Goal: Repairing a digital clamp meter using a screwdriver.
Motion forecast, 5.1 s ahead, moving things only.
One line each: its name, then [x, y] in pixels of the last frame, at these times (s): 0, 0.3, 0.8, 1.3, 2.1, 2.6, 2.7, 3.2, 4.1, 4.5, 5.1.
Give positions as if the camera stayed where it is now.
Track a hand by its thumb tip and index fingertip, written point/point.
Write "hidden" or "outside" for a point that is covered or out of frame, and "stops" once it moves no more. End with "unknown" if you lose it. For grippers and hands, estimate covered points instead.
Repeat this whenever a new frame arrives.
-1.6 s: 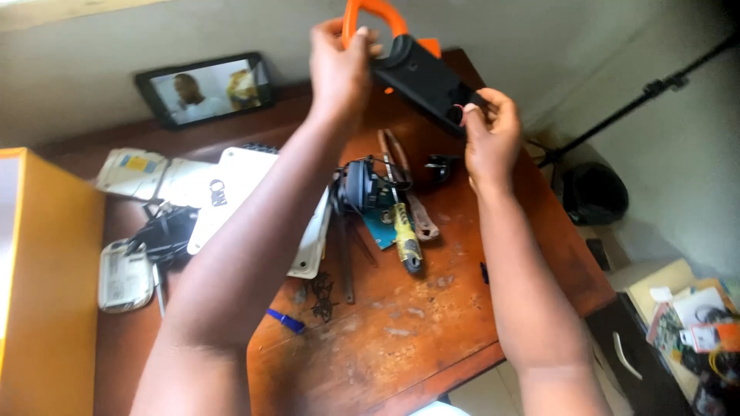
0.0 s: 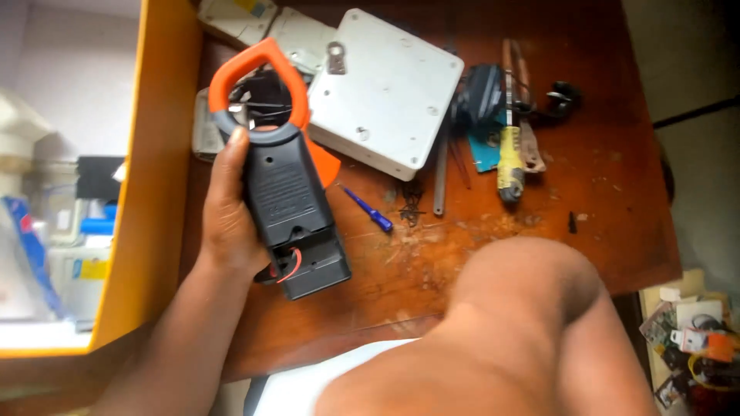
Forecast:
black and orange clamp meter: [281, 173] [259, 176] [256, 188] [257, 190] [263, 185] [254, 185] [256, 187] [254, 191] [255, 192] [257, 187] [247, 187]
small blue screwdriver: [368, 209] [368, 209] [382, 215] [461, 153] [365, 185] [360, 181] [354, 183] [349, 184] [354, 189] [386, 155] [386, 150]
left hand: [240, 135]/[283, 139] [207, 144]/[262, 140] [209, 161]/[276, 157] [219, 157]/[299, 155] [235, 158]/[303, 154] [231, 157]/[301, 154] [233, 158]/[301, 155] [234, 159]/[302, 158] [230, 157]/[302, 157] [223, 153]/[292, 150] [217, 157]/[299, 143]
right hand: outside [377, 325]/[435, 290] [369, 233]/[390, 219] [451, 175]/[459, 153] [342, 197]/[340, 169] [332, 191]/[329, 165] [323, 193]/[319, 169] [309, 199]/[311, 173] [311, 206]/[306, 182] [334, 166]/[344, 145] [337, 164]/[347, 141]

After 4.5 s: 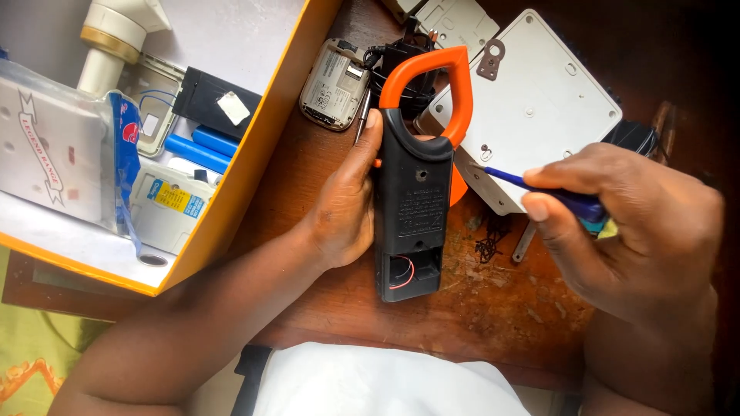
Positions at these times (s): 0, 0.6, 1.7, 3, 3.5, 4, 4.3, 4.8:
black and orange clamp meter: [417, 178] [424, 183] [426, 193] [424, 187] [425, 183] [431, 180] stops
small blue screwdriver: [536, 188] [543, 182] [477, 210] [482, 213] [478, 197] [551, 199] [523, 187] [471, 188]
left hand: [370, 116]/[435, 140] [379, 123]/[459, 140] [453, 211]/[456, 160] [437, 199]/[441, 165] [415, 150]/[443, 160] [409, 148]/[448, 157] [402, 144]/[444, 154] [400, 143]/[441, 147]
right hand: [524, 196]/[543, 177] [526, 195]/[547, 174] [472, 231]/[481, 204] [475, 229]/[503, 205] [469, 213]/[486, 186] [543, 208]/[568, 183] [521, 208]/[549, 174] [477, 202]/[486, 186]

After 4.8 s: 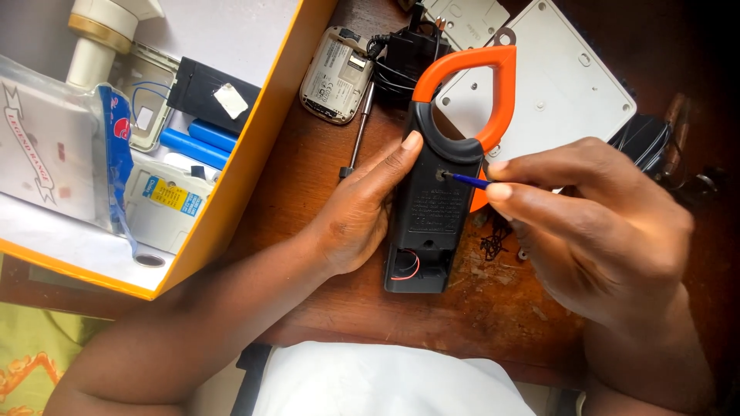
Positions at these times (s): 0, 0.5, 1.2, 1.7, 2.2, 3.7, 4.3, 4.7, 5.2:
black and orange clamp meter: [441, 173] [439, 171] [438, 172] [437, 170] [440, 171] [420, 146] [419, 138] [416, 134] [404, 128]
small blue screwdriver: [483, 185] [477, 184] [471, 176] [466, 169] [484, 179] [492, 208] [475, 216] [475, 221] [467, 229]
left hand: [407, 136]/[449, 140] [419, 146]/[445, 145] [424, 154]/[442, 147] [424, 154]/[441, 145] [433, 175]/[444, 148] [374, 110]/[429, 113] [393, 126]/[417, 112] [386, 113]/[427, 116] [382, 113]/[420, 122]
right hand: [489, 200]/[499, 183] [461, 204]/[482, 174] [490, 194]/[484, 173] [481, 187]/[476, 160] [469, 195]/[507, 159] [514, 213]/[537, 179] [458, 233]/[495, 204] [484, 227]/[497, 209] [464, 236]/[482, 201]

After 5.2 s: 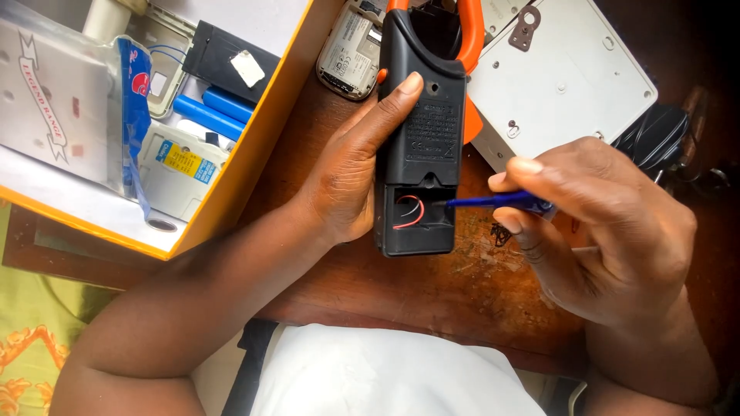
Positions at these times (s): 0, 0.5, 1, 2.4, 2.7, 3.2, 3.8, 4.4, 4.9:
black and orange clamp meter: [428, 102] [418, 98] [430, 101] [468, 127] [465, 127] [464, 127] [463, 121] [475, 123] [467, 119]
small blue screwdriver: [495, 201] [481, 211] [540, 202] [517, 257] [514, 256] [510, 259] [519, 253] [509, 259] [509, 258]
left hand: [408, 83]/[442, 98] [388, 73]/[442, 104] [427, 103]/[455, 104] [474, 146]/[456, 88] [473, 147]/[456, 80] [472, 148]/[461, 89] [467, 135]/[463, 94] [473, 140]/[483, 123] [465, 132]/[477, 109]
right hand: [490, 210]/[515, 171] [462, 224]/[482, 185] [507, 217]/[513, 192] [487, 258]/[508, 243] [483, 259]/[501, 247] [480, 261]/[500, 246] [488, 260]/[507, 243] [488, 263]/[503, 249] [481, 264]/[505, 247]

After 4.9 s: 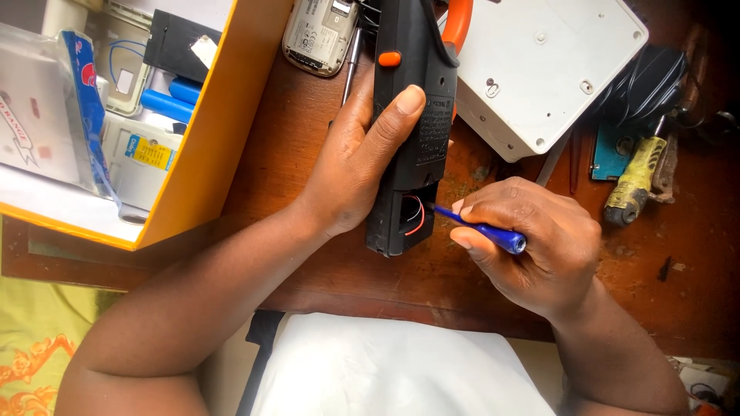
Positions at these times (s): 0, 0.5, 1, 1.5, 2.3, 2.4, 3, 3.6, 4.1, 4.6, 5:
black and orange clamp meter: [419, 86] [430, 88] [443, 101] [448, 101] [449, 112] [449, 108] [449, 109] [459, 149] [458, 165] [449, 164] [447, 162]
small blue screwdriver: [476, 226] [500, 215] [436, 240] [464, 229] [459, 225] [465, 225] [575, 208] [571, 200] [544, 170] [527, 171] [524, 169]
left hand: [412, 99]/[433, 75] [387, 76]/[451, 93] [393, 86]/[452, 115] [397, 82]/[450, 92] [400, 86]/[454, 107] [397, 86]/[448, 104] [413, 92]/[457, 125] [432, 116]/[481, 143] [456, 173]/[461, 155] [454, 177]/[455, 155] [450, 170]/[453, 153]
right hand: [448, 235]/[472, 215] [498, 235]/[498, 214] [434, 261]/[438, 230] [452, 247]/[463, 219] [449, 247]/[464, 222] [454, 247]/[470, 223] [553, 213]/[595, 209] [547, 198]/[589, 193] [525, 167]/[519, 160] [510, 171]/[504, 163] [509, 170]/[502, 161]

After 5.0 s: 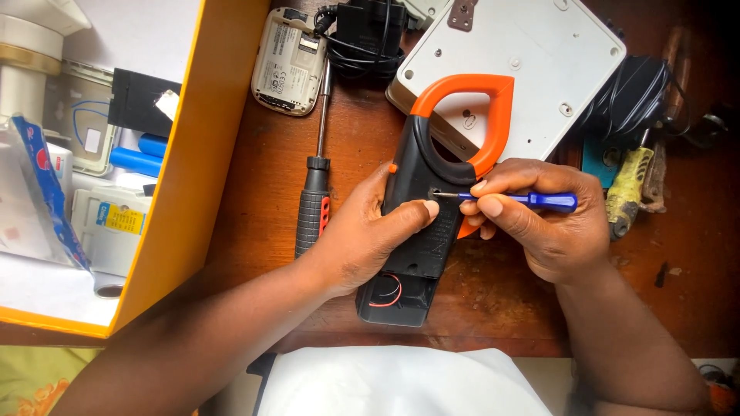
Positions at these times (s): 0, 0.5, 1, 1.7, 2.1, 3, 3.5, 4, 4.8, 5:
small blue screwdriver: [506, 199] [502, 200] [507, 210] [494, 207] [489, 203] [499, 216] [498, 221] [505, 216] [502, 216] [495, 215]
left hand: [431, 206]/[434, 182] [430, 207]/[433, 184] [436, 212]/[436, 180] [435, 208]/[428, 173] [433, 202]/[426, 172] [451, 242]/[437, 168] [453, 235]/[438, 163] [457, 239]/[449, 173] [455, 243]/[437, 172] [456, 236]/[435, 165]
right hand: [492, 201]/[483, 190] [484, 204]/[478, 193] [485, 215]/[478, 196] [472, 212]/[465, 198] [468, 207]/[461, 193] [490, 221]/[479, 209] [481, 225]/[473, 214] [500, 219]/[486, 210] [496, 220]/[485, 212] [485, 220]/[476, 212]

